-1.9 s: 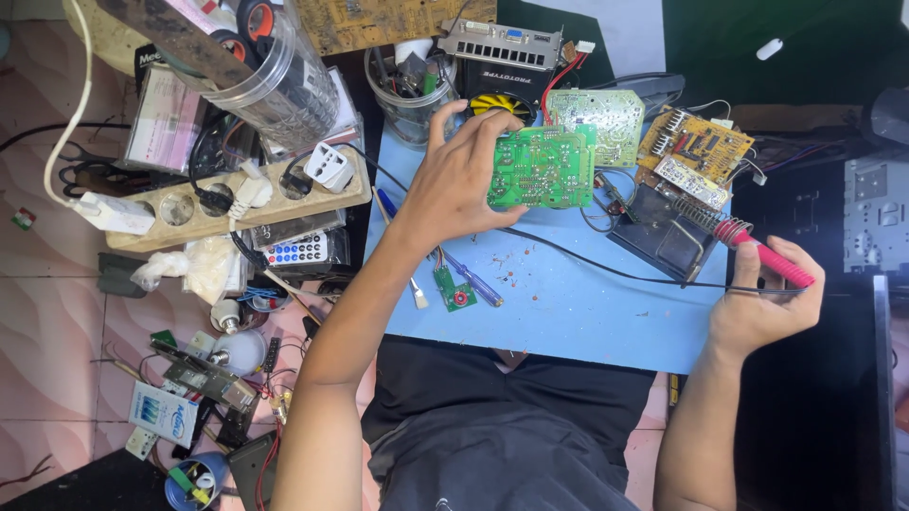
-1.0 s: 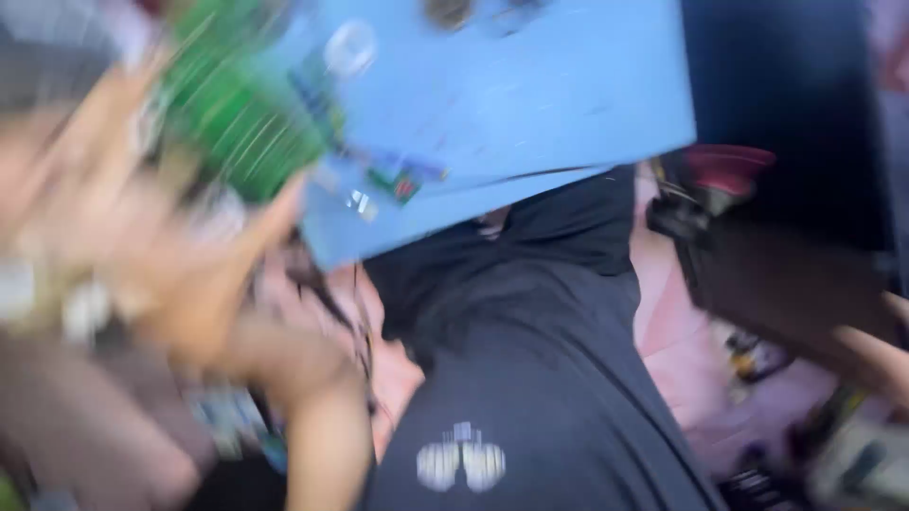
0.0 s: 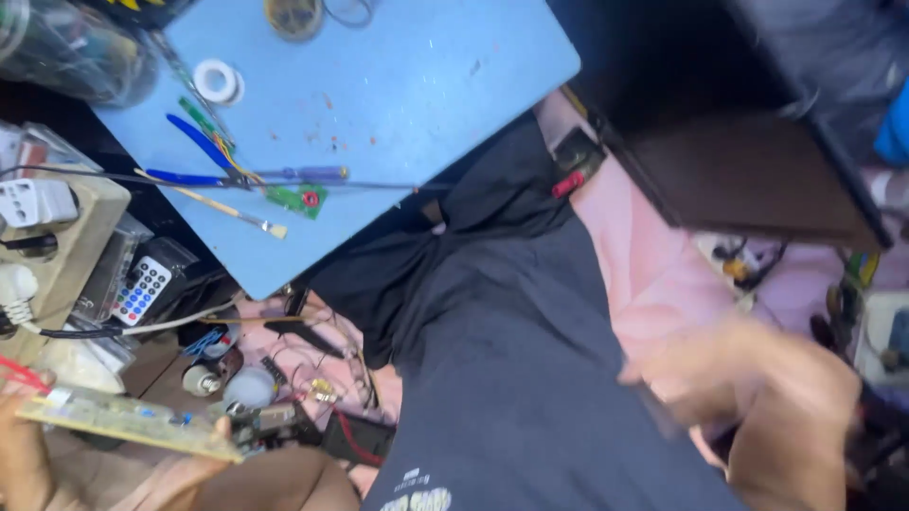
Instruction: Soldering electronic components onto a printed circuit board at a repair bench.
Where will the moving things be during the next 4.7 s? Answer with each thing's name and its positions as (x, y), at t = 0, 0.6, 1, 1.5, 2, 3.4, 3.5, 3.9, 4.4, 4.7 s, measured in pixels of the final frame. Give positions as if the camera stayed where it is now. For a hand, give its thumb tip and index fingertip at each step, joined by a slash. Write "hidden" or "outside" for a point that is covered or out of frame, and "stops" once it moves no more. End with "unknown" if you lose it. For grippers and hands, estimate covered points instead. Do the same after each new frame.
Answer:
green circuit board with red wires: (131, 423) (240, 377) (253, 388) (258, 413) (279, 424) (199, 394) (200, 359) (203, 267) (203, 264) (237, 258)
red-handled soldering iron: (571, 182) (571, 182) (571, 182) (571, 182) (586, 196) (481, 78) (453, 41) outside hidden hidden
black soldering iron stand with coil: (575, 152) (575, 152) (575, 152) (571, 165) (576, 184) (468, 72) (443, 51) (451, 22) (465, 20) outside
left hand: (51, 375)/(44, 375) (155, 337)/(141, 338) (153, 338)/(141, 334) (197, 381)/(162, 350) (310, 431)/(174, 354) (238, 422)/(37, 499) (241, 391)/(44, 432) (247, 299)/(51, 308) (256, 305)/(61, 324) (276, 288)/(84, 297)
right hand: (697, 375)/(656, 358) (611, 250)/(613, 266) (556, 150)/(559, 131) (558, 158)/(551, 156) (563, 166)/(563, 168) (454, 48)/(452, 50) (427, 30)/(422, 33) (413, 17)/outside outside outside

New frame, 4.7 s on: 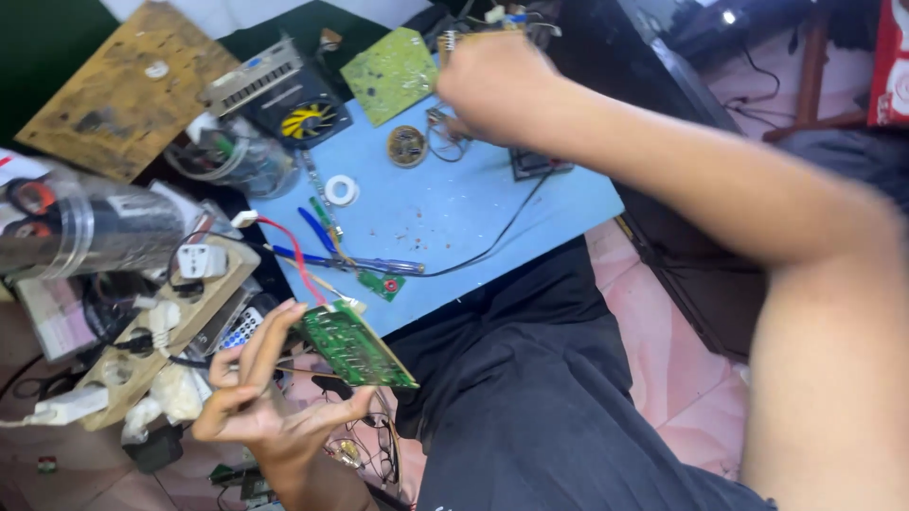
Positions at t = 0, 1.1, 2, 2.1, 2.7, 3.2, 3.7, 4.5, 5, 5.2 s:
green circuit board with red wires: (355, 345) (403, 280) (372, 286) (370, 286) (341, 284) (334, 292) (333, 291) (365, 217) (370, 201) (365, 196)
red-handled soldering iron: hidden (562, 143) (562, 143) (562, 143) (562, 143) (561, 144) (562, 147) (589, 137) (593, 139) (596, 139)
left hand: (373, 369)/(264, 362) (447, 309)/(356, 272) (404, 306)/(329, 259) (398, 304)/(327, 258) (366, 317)/(267, 335) (354, 326)/(259, 344) (348, 318)/(253, 339) (380, 256)/(320, 199) (377, 238)/(337, 204) (375, 233)/(334, 199)
right hand: (460, 114)/(469, 97) (613, 203)/(629, 203) (654, 200)/(644, 154) (642, 203)/(641, 183) (574, 243)/(572, 252) (553, 156)/(547, 155) (555, 164)/(552, 164) (573, 147)/(580, 149) (579, 159)/(594, 152) (583, 160)/(600, 154)

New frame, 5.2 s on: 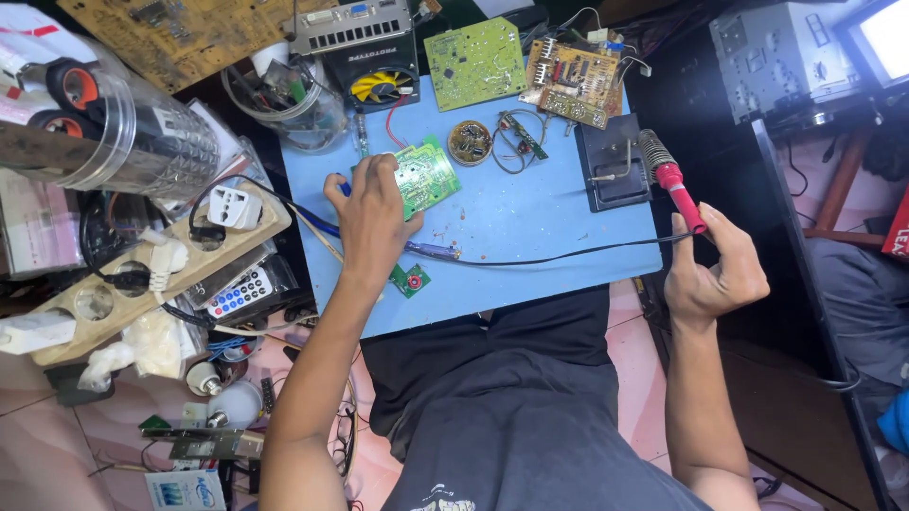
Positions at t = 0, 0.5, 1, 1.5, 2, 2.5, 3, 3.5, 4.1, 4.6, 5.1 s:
red-handled soldering iron: (676, 190) (691, 207) (709, 248) (538, 202) (526, 163) (523, 167) (510, 142) (508, 138) (506, 142) (509, 142) (514, 143)
left hand: (419, 217)/(395, 171) (422, 211)/(398, 159) (355, 200)/(343, 199) (360, 293)/(353, 305) (509, 306)/(507, 314) (507, 301)/(508, 309) (398, 252)/(391, 264) (461, 310)/(456, 318) (476, 329)/(472, 337) (469, 323)/(465, 328) (413, 195)/(408, 181)
right hand: (682, 211)/(704, 212) (698, 228)/(722, 235) (707, 289)/(739, 300) (550, 226)/(583, 226) (519, 183)/(548, 184) (522, 180)/(547, 180) (511, 141)/(533, 138) (511, 140)/(533, 134) (509, 145)/(531, 140) (511, 145)/(533, 138) (519, 146)/(540, 138)

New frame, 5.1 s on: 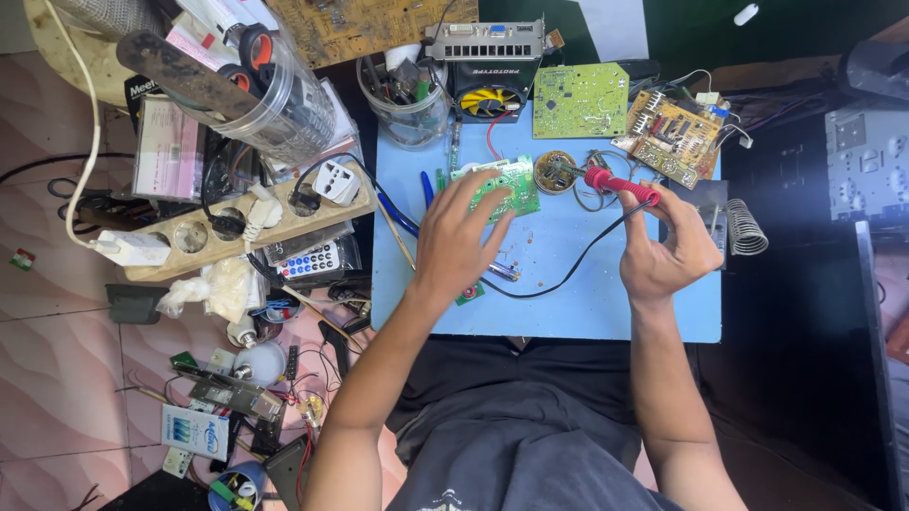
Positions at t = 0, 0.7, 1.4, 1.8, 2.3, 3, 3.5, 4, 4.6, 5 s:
red-handled soldering iron: (608, 182) (608, 181) (604, 182) (610, 184) (638, 195) (618, 199) (618, 180) (606, 186) (604, 176) (606, 161)
left hand: (509, 208)/(508, 194) (477, 199)/(470, 198) (458, 214)/(460, 206) (468, 174)/(476, 168) (424, 261)/(424, 257) (435, 240)/(434, 235) (481, 271)/(477, 268) (402, 286)/(385, 273) (397, 293)/(369, 276) (398, 290)/(373, 275)
right hand: (626, 187)/(650, 185) (623, 188)/(647, 189) (619, 189)/(643, 189) (622, 192)/(646, 193) (657, 213)/(684, 217) (630, 223)/(658, 227) (620, 198)/(651, 200) (607, 212)/(631, 211) (606, 207)/(628, 211) (615, 183)/(634, 190)

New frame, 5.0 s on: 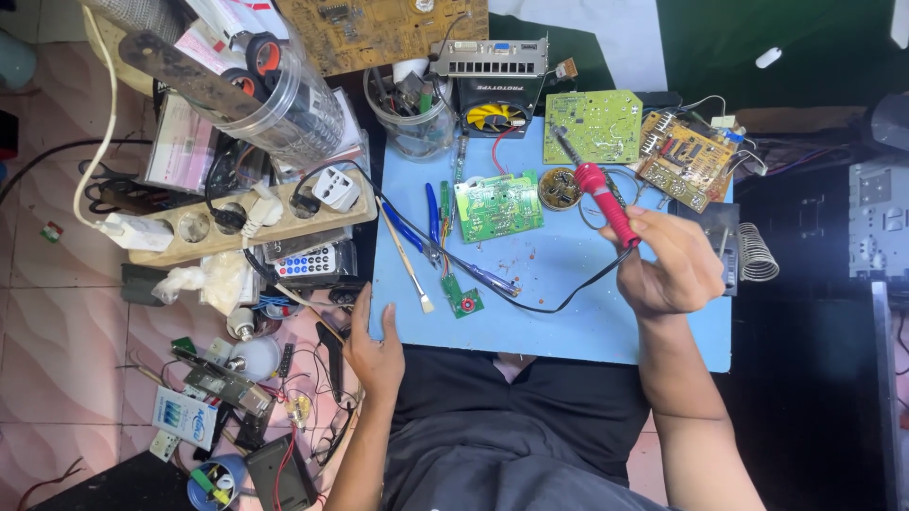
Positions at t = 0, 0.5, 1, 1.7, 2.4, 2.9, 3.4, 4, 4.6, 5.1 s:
red-handled soldering iron: (599, 193) (603, 181) (601, 193) (593, 190) (599, 194) (601, 197) (609, 213) (598, 222) (592, 223) (602, 216)
left hand: (388, 301)/(365, 283) (428, 287)/(425, 282) (474, 155)/(479, 152) (440, 232)/(441, 226) (435, 231)/(438, 229) (432, 230)/(435, 220) (392, 275)/(390, 270) (405, 252)/(393, 251) (401, 258)/(384, 241) (407, 249)/(408, 249)
right hand: (606, 217)/(625, 225) (613, 197)/(640, 197) (603, 201)/(635, 197) (600, 200)/(630, 198) (605, 198)/(637, 197) (607, 208)/(640, 203) (620, 235)/(640, 228) (615, 244)/(638, 230) (602, 238)/(636, 239) (610, 237)/(644, 240)

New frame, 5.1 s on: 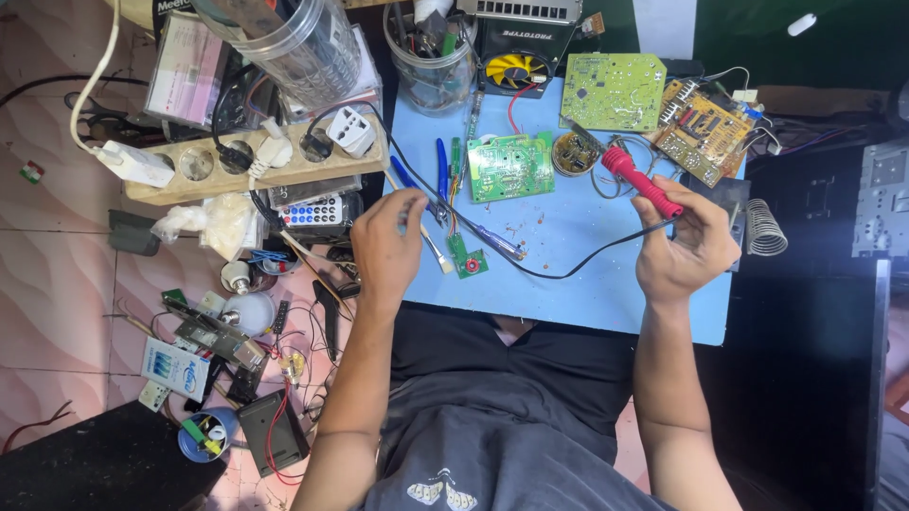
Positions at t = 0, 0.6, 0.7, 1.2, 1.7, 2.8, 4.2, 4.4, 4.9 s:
red-handled soldering iron: (629, 172) (640, 192) (640, 190) (632, 187) (639, 193) (638, 199) (640, 192) (627, 181) (643, 186)
small white solder spool: hidden hidden hidden hidden hidden (493, 148) hidden (511, 116) (523, 115)
left hand: (422, 200)/(423, 199) (393, 232)/(392, 228) (385, 231)/(382, 235) (420, 242)/(420, 228) (461, 208)/(464, 189) (474, 140)/(473, 133) (477, 123)/(503, 99) (484, 122)/(504, 117) (512, 128)/(521, 109)
right hand: (636, 194)/(670, 198) (644, 221)/(676, 226) (646, 220)/(678, 226) (651, 220)/(679, 215) (655, 226)/(682, 223) (650, 225)/(680, 226) (655, 222)/(679, 219) (639, 212)/(667, 210) (651, 216)/(680, 215)

